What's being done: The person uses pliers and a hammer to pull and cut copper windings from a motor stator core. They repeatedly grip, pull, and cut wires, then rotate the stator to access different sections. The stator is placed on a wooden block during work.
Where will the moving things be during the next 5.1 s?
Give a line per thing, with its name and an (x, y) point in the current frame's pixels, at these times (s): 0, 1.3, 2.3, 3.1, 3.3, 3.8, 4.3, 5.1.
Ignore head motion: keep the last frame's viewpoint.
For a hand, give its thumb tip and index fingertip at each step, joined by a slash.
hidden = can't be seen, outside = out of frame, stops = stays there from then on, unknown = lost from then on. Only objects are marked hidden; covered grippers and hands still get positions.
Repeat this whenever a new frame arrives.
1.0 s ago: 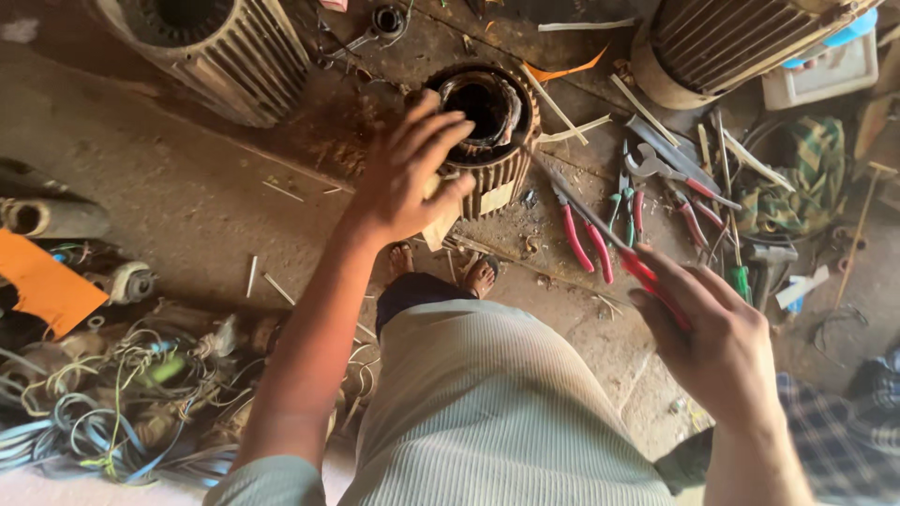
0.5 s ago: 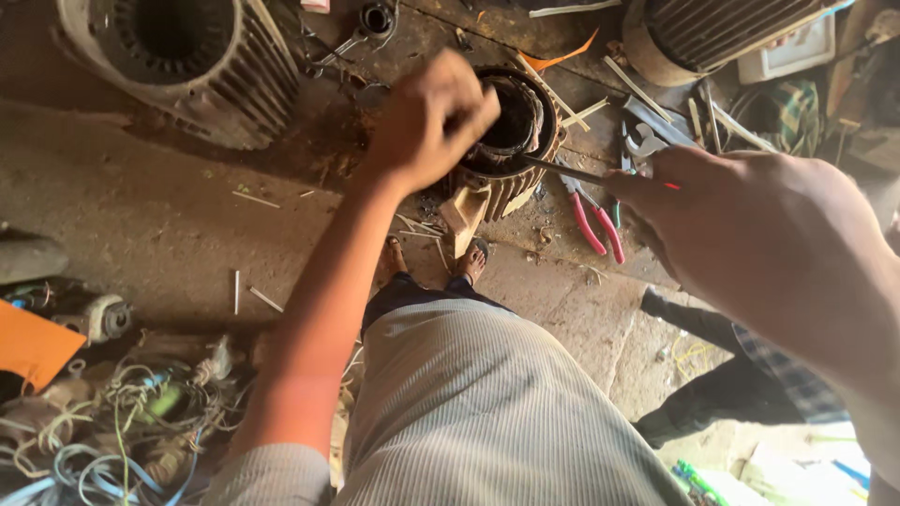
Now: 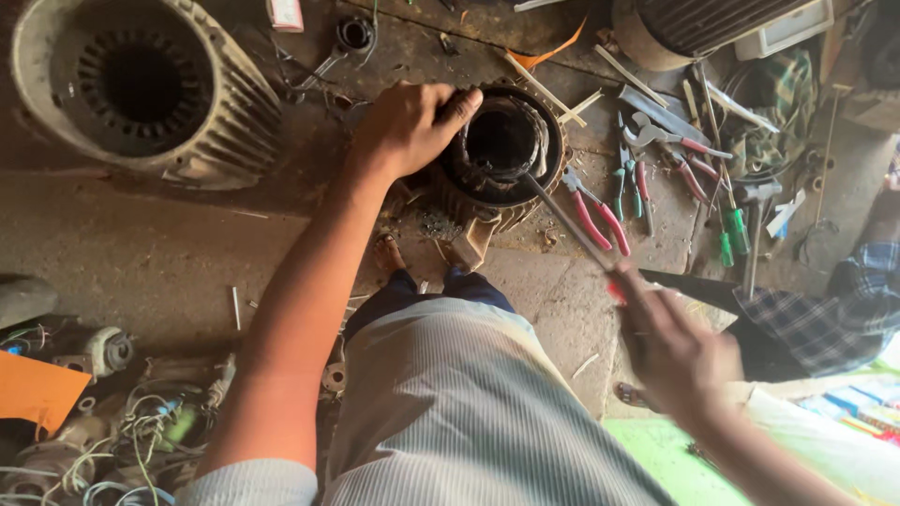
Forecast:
small finned motor stator with windings: (498, 157) (498, 132) (524, 158) (532, 161) (589, 200) (551, 222) (523, 145) (534, 154)
long red-handled screwdriver: (596, 257) hidden (628, 159) (612, 138) (615, 130) stops
left hand: (479, 97)/(447, 122) (495, 208)/(500, 167) (448, 153)/(423, 129) (460, 102)/(434, 96) (529, 161)/(520, 166) (583, 205)/(592, 144) (512, 96)/(464, 56) (508, 111)/(482, 88)
right hand: (620, 312)/(621, 267) (592, 99)/(588, 87) (681, 204)/(680, 175) (637, 172)/(648, 141) (662, 175)/(659, 132) (554, 307)/(566, 262) (462, 207)/(493, 144) (591, 251)/(617, 224)

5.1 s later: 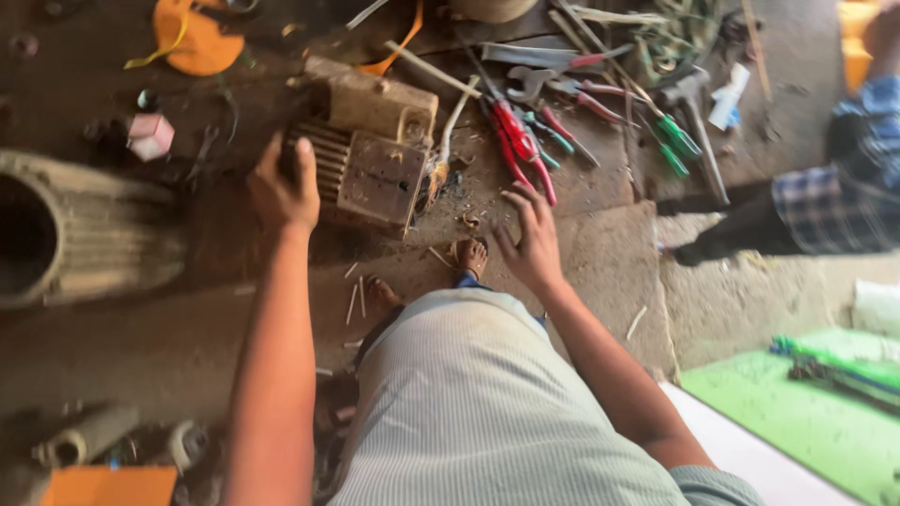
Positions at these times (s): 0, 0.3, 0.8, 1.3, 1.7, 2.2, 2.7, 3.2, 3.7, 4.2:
small finned motor stator with windings: (366, 152) (372, 154) (383, 154) (379, 153) (380, 154) (363, 150) (387, 145) (388, 147) (377, 151) (367, 153)
left hand: (308, 125)/(294, 112) (309, 115)/(303, 121) (314, 121)/(293, 123) (321, 128)/(313, 135) (324, 108)/(313, 124) (284, 130)/(247, 103) (8, 234)/outside outside outside (295, 107)/(309, 103)
right hand: (488, 217)/(500, 182) (503, 177)/(481, 145) (436, 208)/(415, 167) (437, 233)/(433, 184) (434, 240)/(431, 203) (391, 227)/(402, 197) (394, 219)/(413, 193) (388, 219)/(411, 193) (391, 221)/(408, 187) (462, 265)/(469, 220)

